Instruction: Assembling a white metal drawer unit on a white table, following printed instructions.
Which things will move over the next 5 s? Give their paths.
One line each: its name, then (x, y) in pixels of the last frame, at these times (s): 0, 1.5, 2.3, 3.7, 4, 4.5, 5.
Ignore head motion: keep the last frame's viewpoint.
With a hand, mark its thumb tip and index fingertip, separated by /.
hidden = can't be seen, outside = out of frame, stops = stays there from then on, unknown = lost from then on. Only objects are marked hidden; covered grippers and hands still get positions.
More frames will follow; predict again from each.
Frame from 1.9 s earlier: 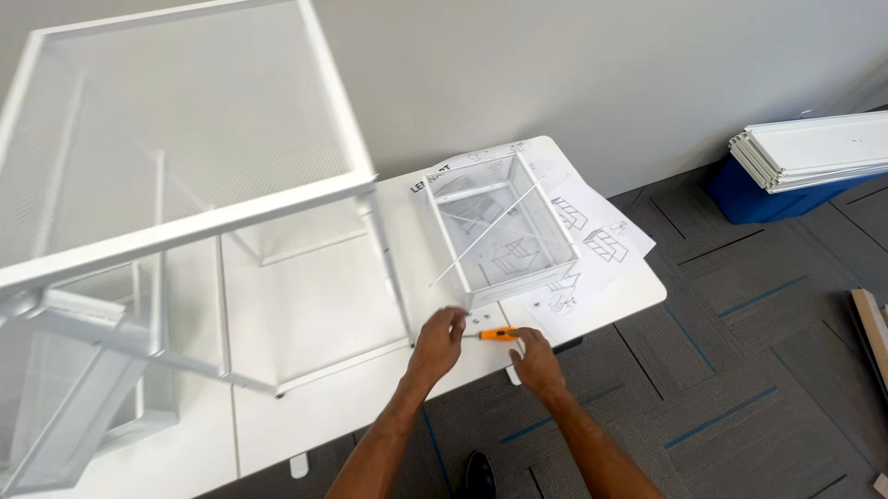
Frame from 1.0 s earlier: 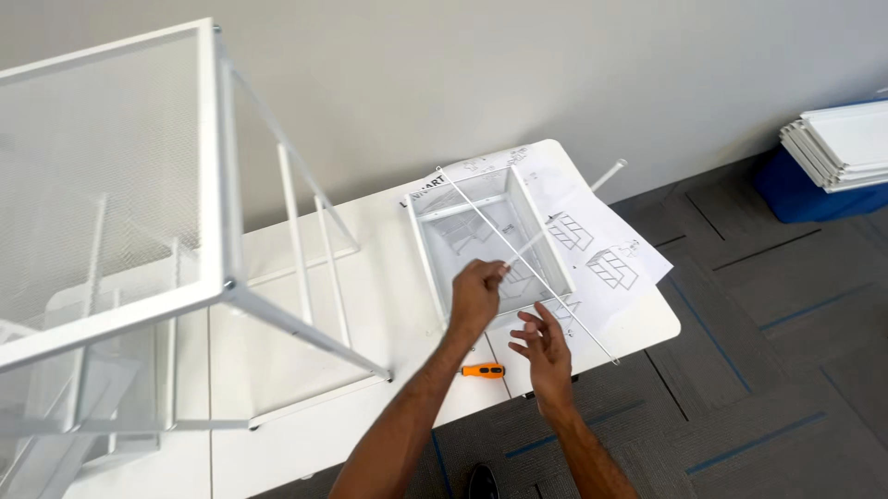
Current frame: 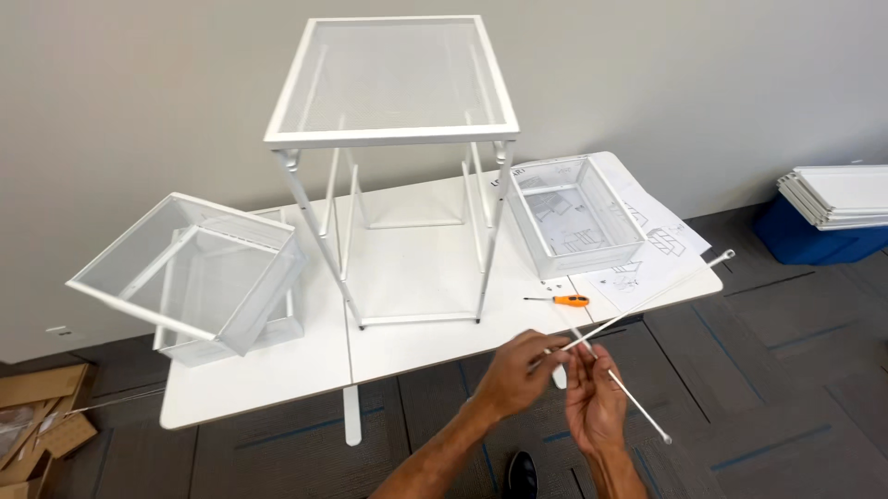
white X-shaped cross brace: (581, 340) (445, 256) (482, 292) (458, 290) stops
orange-handled screwdriver: (561, 299) (561, 299) (561, 299) (563, 307) (572, 324) (603, 327) (536, 318)
left hand: (559, 351)/(567, 336) (442, 248)/(428, 233) (509, 278)/(518, 262) (542, 301)/(540, 299) (551, 309)/(555, 309) (539, 315)/(540, 308) (473, 289)/(479, 289)
right hand: (604, 358)/(593, 346) (468, 276)/(460, 271) (478, 304)/(473, 308) (568, 317)/(564, 298) (583, 333)/(571, 325) (607, 341)/(599, 328) (538, 332)/(537, 312)

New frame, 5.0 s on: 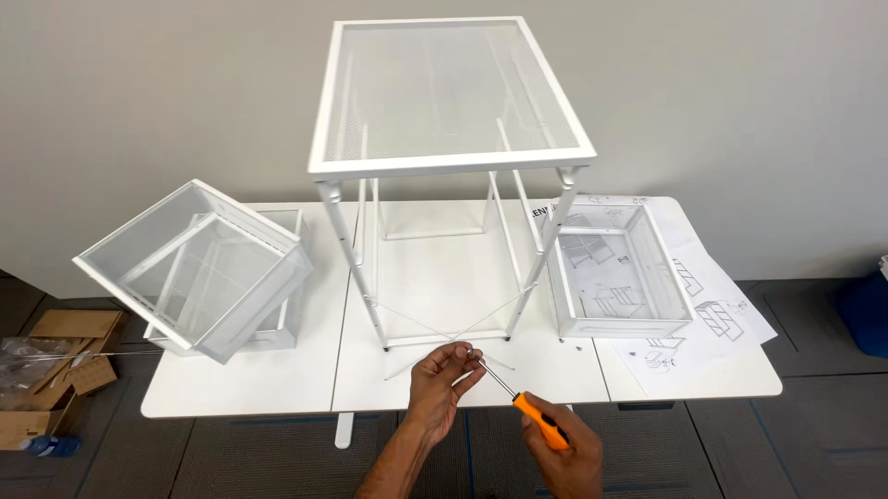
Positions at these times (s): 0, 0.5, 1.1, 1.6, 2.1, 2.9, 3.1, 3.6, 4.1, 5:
white X-shaped cross brace: (451, 337) (451, 337) (451, 337) (451, 337) (452, 339) (462, 300) stops
orange-handled screwdriver: (524, 405) (474, 416) (468, 404) (495, 403) (560, 406) (591, 318) (584, 300) (578, 290) (576, 288) (577, 277)
small metal screw: (470, 352) (430, 361) (436, 352) (467, 351) (537, 339) (564, 252) (561, 238) (552, 227) stops
left hand: (463, 349)/(470, 348) (420, 356)/(431, 356) (427, 349)/(440, 346) (445, 348)/(469, 344) (508, 302)/(509, 296) (516, 247)/(538, 241) (515, 247)/(533, 241) (511, 249)/(532, 239) (504, 252)/(532, 239) (529, 247)/(534, 236)
right hand: (524, 420)/(528, 395) (472, 435)/(477, 406) (475, 416)/(465, 399) (494, 419)/(494, 397) (565, 420)/(566, 401) (588, 340)/(601, 310) (582, 319)/(594, 293) (576, 307)/(586, 282) (575, 306)/(585, 282) (570, 295)/(590, 289)

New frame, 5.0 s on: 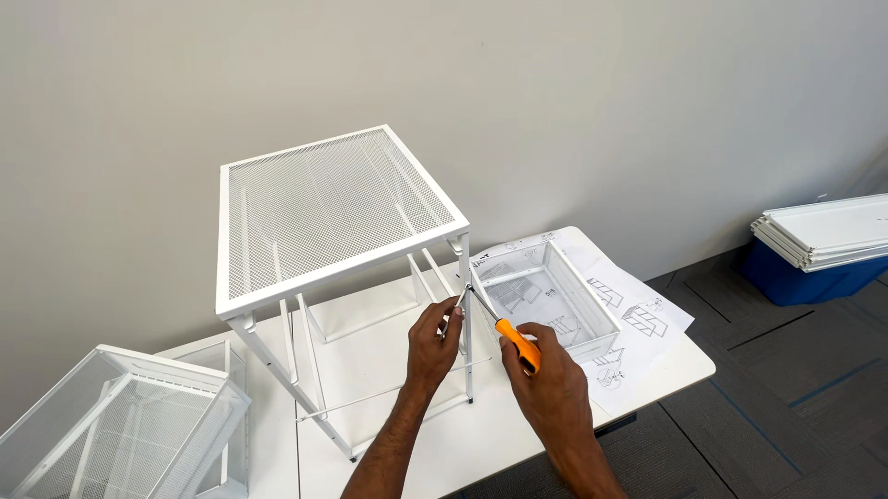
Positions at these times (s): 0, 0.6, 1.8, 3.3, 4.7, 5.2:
left hand: (458, 312)/(459, 300) (466, 306)/(458, 280) (460, 308)/(455, 287) stops
right hand: (504, 347)/(519, 335) (506, 360)/(523, 342) (512, 354)/(518, 352) (519, 354)/(508, 359) (538, 345)/(517, 354) (519, 357)/(518, 339)

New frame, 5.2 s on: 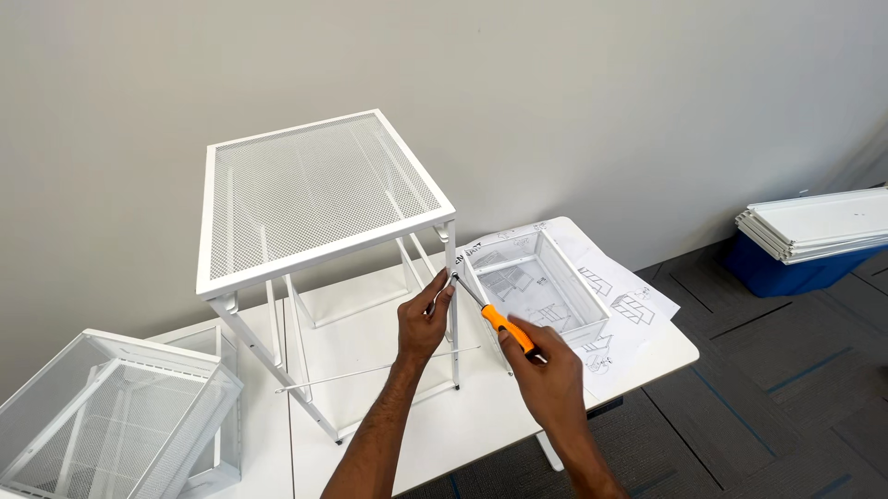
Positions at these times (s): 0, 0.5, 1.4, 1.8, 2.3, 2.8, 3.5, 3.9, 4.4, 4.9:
right hand: (506, 334)/(505, 318) (509, 342)/(513, 313) (508, 334)/(506, 336) (535, 321)/(509, 328) (518, 326)/(517, 304) (500, 337)/(498, 344) (498, 333)/(502, 312) (515, 326)/(502, 323) (493, 318)/(501, 306) (491, 325)/(496, 309)

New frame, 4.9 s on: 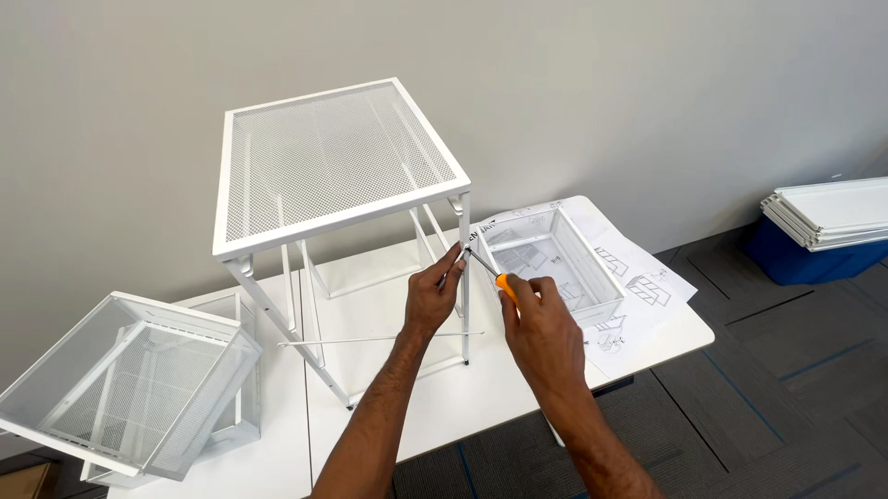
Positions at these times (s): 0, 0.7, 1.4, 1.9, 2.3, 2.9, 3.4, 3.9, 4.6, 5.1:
orange-handled screwdriver: (501, 280) (502, 287) (513, 306) (584, 399) (600, 413) (570, 390) (503, 402) (479, 416) (530, 397) (522, 400)
small metal screw: hidden hidden hidden (529, 341) (516, 365) (508, 365) (452, 372) (448, 381) (504, 347) (493, 358)
left hand: (460, 263)/(461, 244) (460, 266)/(461, 246) (462, 267)/(462, 245) (503, 353)/(502, 341) (507, 384)/(520, 359) (508, 368)/(507, 364) (446, 375)/(450, 366) (443, 374)/(451, 365) (463, 360)/(456, 351) (460, 339)/(465, 340)
right hand: (503, 298)/(509, 283) (494, 308)/(506, 286) (511, 321)/(519, 297) (587, 408)/(588, 399) (604, 424)/(602, 412) (579, 400)/(577, 391) (511, 415)/(505, 403) (492, 420)/(474, 416) (534, 415)/(528, 397) (526, 413)/(522, 402)

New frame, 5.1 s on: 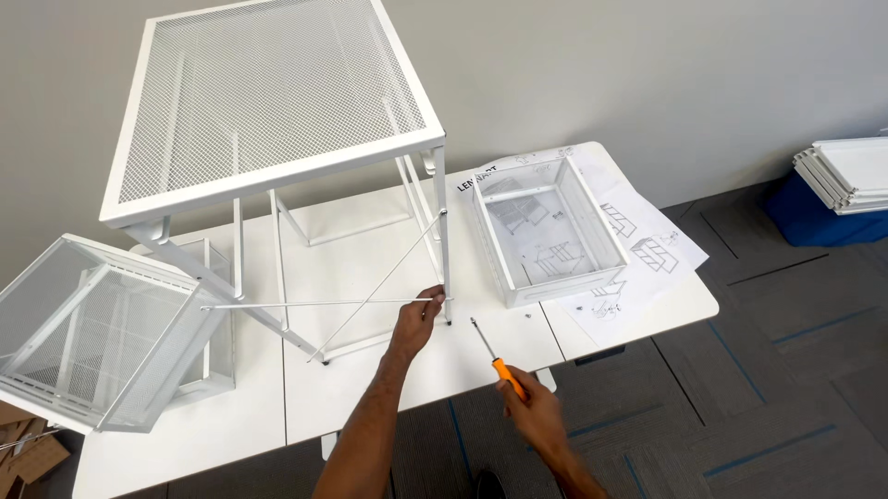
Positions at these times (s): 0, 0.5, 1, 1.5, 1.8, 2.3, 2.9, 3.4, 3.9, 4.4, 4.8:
orange-handled screwdriver: (499, 366) (473, 348) (467, 344) (461, 346) stops
small metal screw: (473, 320) (449, 306) (446, 303) stops
left hand: (441, 297)/(448, 297) (433, 297)/(445, 295) (435, 297)/(446, 306) (433, 298)/(444, 306) (432, 298)/(443, 311) (431, 298)/(440, 313) (433, 297)/(444, 307) (432, 298)/(443, 304) (431, 298)/(441, 308) (432, 300)/(443, 300) (432, 299)/(444, 296)
right hand: (501, 380)/(500, 366) (474, 361)/(481, 347) (467, 360)/(475, 345) (454, 362)/(462, 357) (467, 349)/(449, 361) (472, 346)/(450, 358) (474, 348)/(457, 356) (472, 352)/(460, 361) (467, 354)/(464, 356) (464, 344)/(474, 351) (470, 347)/(454, 355)

